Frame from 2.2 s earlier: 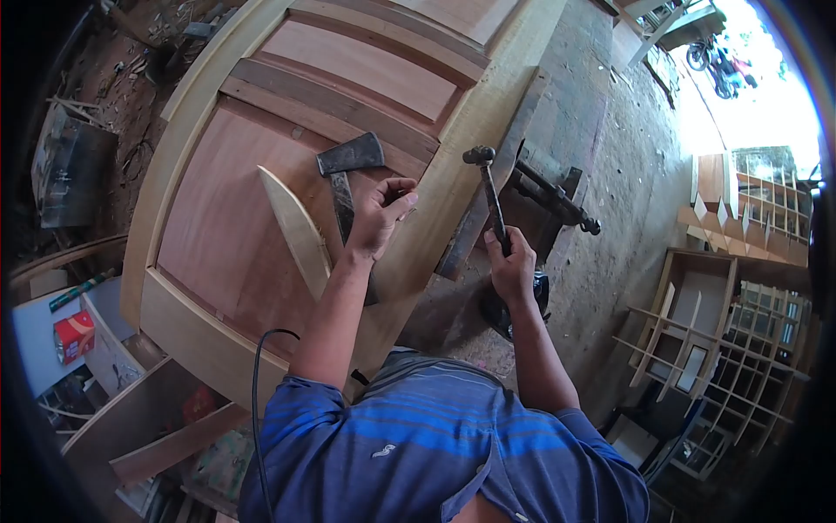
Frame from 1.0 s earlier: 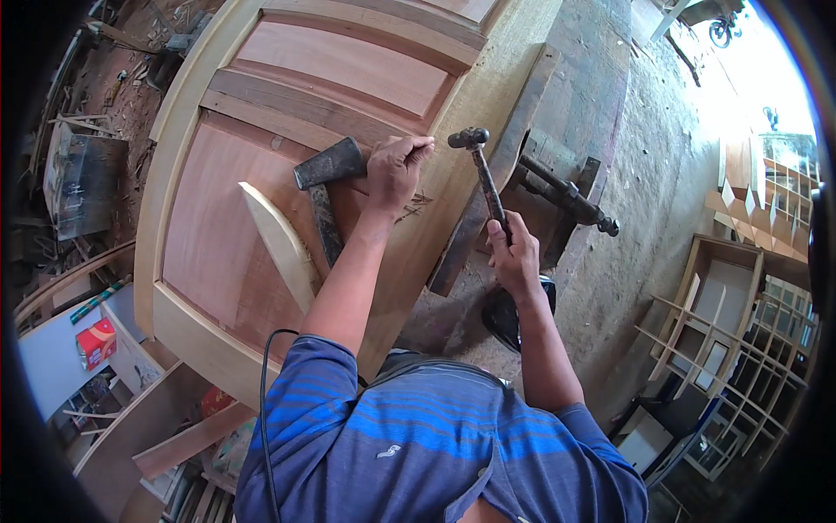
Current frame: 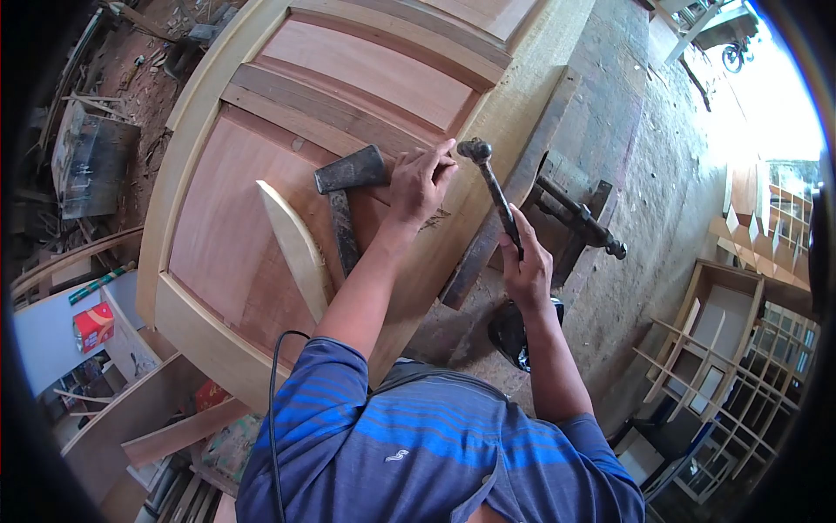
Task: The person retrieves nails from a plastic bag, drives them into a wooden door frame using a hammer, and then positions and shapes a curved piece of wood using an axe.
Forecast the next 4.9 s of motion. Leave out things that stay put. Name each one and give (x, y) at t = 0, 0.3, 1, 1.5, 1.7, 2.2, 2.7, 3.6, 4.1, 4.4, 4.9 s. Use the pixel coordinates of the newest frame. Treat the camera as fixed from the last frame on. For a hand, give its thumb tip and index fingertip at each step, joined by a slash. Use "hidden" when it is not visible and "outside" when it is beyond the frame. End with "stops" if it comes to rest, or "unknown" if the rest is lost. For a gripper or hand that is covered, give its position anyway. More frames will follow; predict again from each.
ball-peen hammer: (495, 191) (498, 191) (499, 195) (493, 198) (504, 199) (506, 202) (500, 198) (504, 205) (508, 202) (509, 200) (521, 170)
left hand: (455, 168)/(454, 139) (455, 168)/(454, 140) (454, 168)/(453, 137) (453, 167)/(451, 132) (454, 163)/(451, 131) (454, 161)/(451, 134) (450, 164)/(451, 137) (408, 138)/(421, 123) (401, 130)/(411, 119) (404, 149)/(414, 135) (388, 172)/(391, 140)
right hand: (503, 234)/(514, 205) (505, 238)/(517, 205) (503, 239)/(512, 205) (507, 237)/(512, 206) (513, 235)/(518, 206) (511, 235)/(518, 207) (513, 238)/(521, 207) (513, 241)/(521, 213) (515, 237)/(521, 209) (514, 234)/(522, 208) (527, 210)/(540, 189)

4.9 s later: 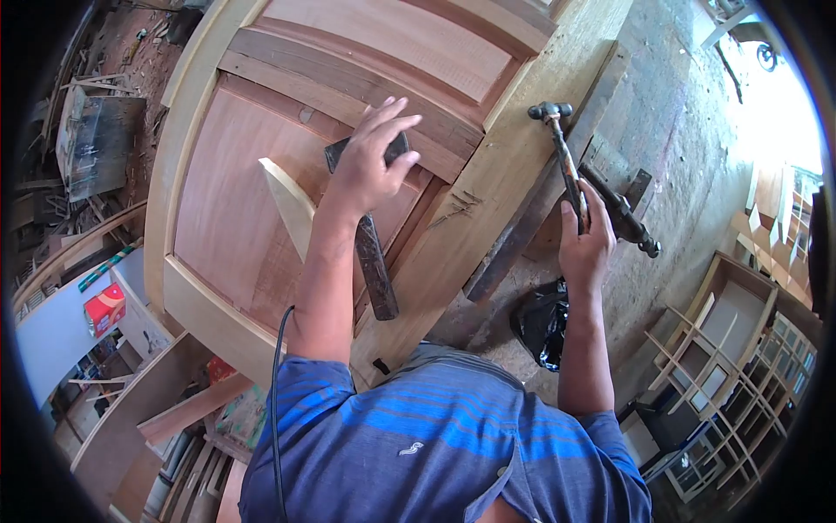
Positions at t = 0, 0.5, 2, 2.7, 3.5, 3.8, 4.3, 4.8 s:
dark-handled axe: (366, 229) (355, 208) (431, 254) (404, 245) (391, 282) (354, 329) (370, 280) (381, 273)
curved pale wood piece: (291, 213) (309, 247) (343, 136) (351, 142) stops
left hand: (413, 151)/(416, 114) (333, 246)/(272, 218) (309, 146)/(342, 94) (345, 146)/(351, 100) unknown
right hand: (568, 205)/(585, 182) (355, 284)/(386, 253) (488, 286)/(499, 271) (421, 276)/(461, 262) (410, 295)/(451, 273) (366, 342)/(389, 316) (382, 302)/(423, 282) (392, 296)/(436, 278)

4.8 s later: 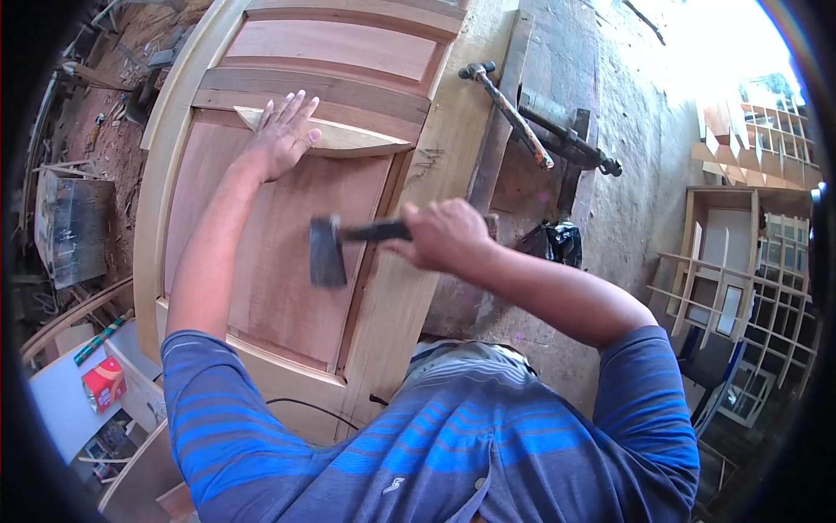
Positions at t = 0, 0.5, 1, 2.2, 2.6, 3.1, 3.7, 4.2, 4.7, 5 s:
dark-handled axe: (370, 233) (370, 253) (371, 245) (374, 212) (394, 172) (388, 170) (377, 207) (388, 186) (395, 232) (394, 227)
right hand: (385, 250)/(422, 228) (395, 265)/(406, 237) (404, 247)/(405, 239) (395, 238)/(419, 213) (419, 187)/(450, 166) (387, 218)/(418, 196) (395, 222)/(431, 200) (403, 201)/(442, 186) (422, 247)/(440, 222) (434, 240)/(440, 220)

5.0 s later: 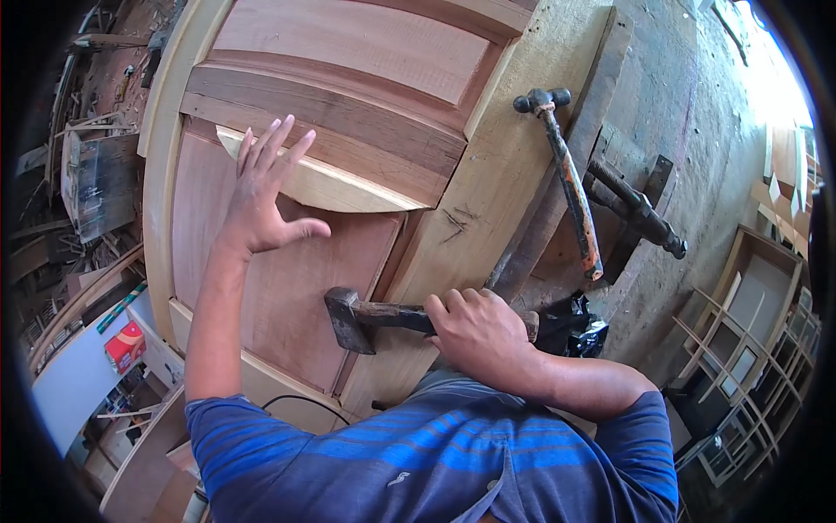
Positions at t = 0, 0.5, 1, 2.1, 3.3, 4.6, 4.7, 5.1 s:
dark-handled axe: (392, 315) (389, 315) (388, 315) (550, 379) (533, 333) (544, 299) stops
curved pale wood piece: (320, 184) (276, 200) (269, 198) stops
left hand: (318, 199)/(315, 134) (258, 225)/(254, 171) (319, 210)/(293, 161) (463, 291)/(440, 222) (519, 275)/(508, 224) (350, 207)/(340, 207) (355, 215)/(344, 213) (414, 262)/(412, 255)
right hand: (436, 337)/(447, 315) (428, 341)/(443, 314) (426, 340)/(442, 312) (531, 412)/(526, 405) (521, 338)/(506, 338) (516, 330)/(517, 321) stops

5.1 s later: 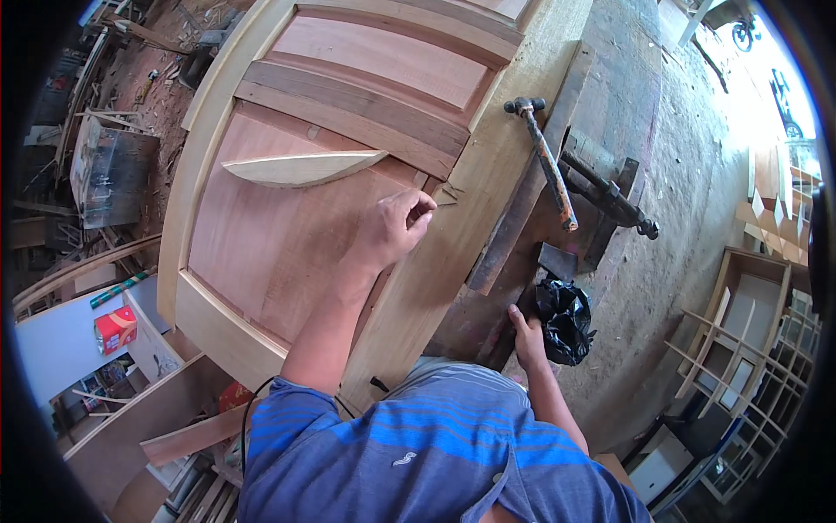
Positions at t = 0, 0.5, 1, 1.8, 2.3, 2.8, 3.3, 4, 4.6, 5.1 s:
dark-handled axe: (537, 282) (536, 281) (537, 282) (538, 282) (536, 282) (533, 282) (536, 281) (537, 282) (537, 278) (550, 272)
left hand: (430, 216)/(428, 211) (422, 194)/(406, 199) (423, 205)/(410, 209) (429, 208)/(418, 210) (421, 187)/(427, 178) (414, 180)/(412, 176) (409, 221)/(416, 199) (448, 250)/(451, 224) (526, 228)/(513, 185) (525, 230)/(509, 186)
right hand: (512, 309)/(510, 309) (514, 307)/(515, 308) (511, 307)/(509, 310) (512, 307)/(511, 309) (511, 307)/(509, 308) (511, 308)/(516, 306) (511, 307)/(514, 303) (510, 307)/(509, 305) (504, 305)/(506, 303) (533, 291)/(533, 289)

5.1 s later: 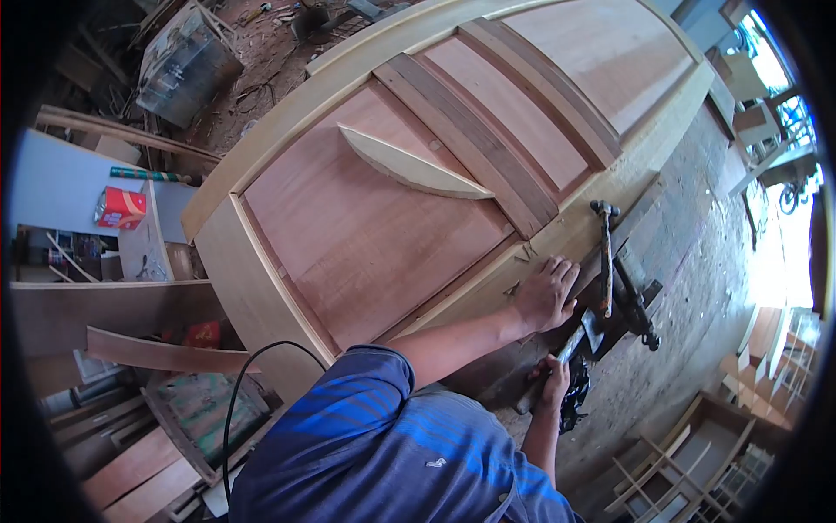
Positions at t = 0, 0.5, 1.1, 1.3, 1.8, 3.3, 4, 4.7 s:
dark-handled axe: (570, 346) (572, 342) (625, 357) (646, 324) (573, 242) (569, 264) (557, 258) (553, 191)
curved pale wood piece: (410, 169) (410, 169) (404, 165) (366, 125) (402, 142) (415, 169) (412, 149) (417, 121)
left hand: (572, 303)/(575, 265) (572, 302)/(572, 265) (377, 167)/(384, 134) (351, 138)/(329, 119) (416, 142)/(386, 150) (425, 179)/(399, 178) (371, 141)/(381, 133) (426, 117)/(380, 104)
right hand: (551, 357)/(550, 356) (551, 356)/(552, 357) (600, 360)/(607, 360) (612, 335)/(625, 329) (538, 277)/(548, 263) (537, 298)/(544, 289) (527, 295)/(536, 285) (535, 236)/(548, 227)

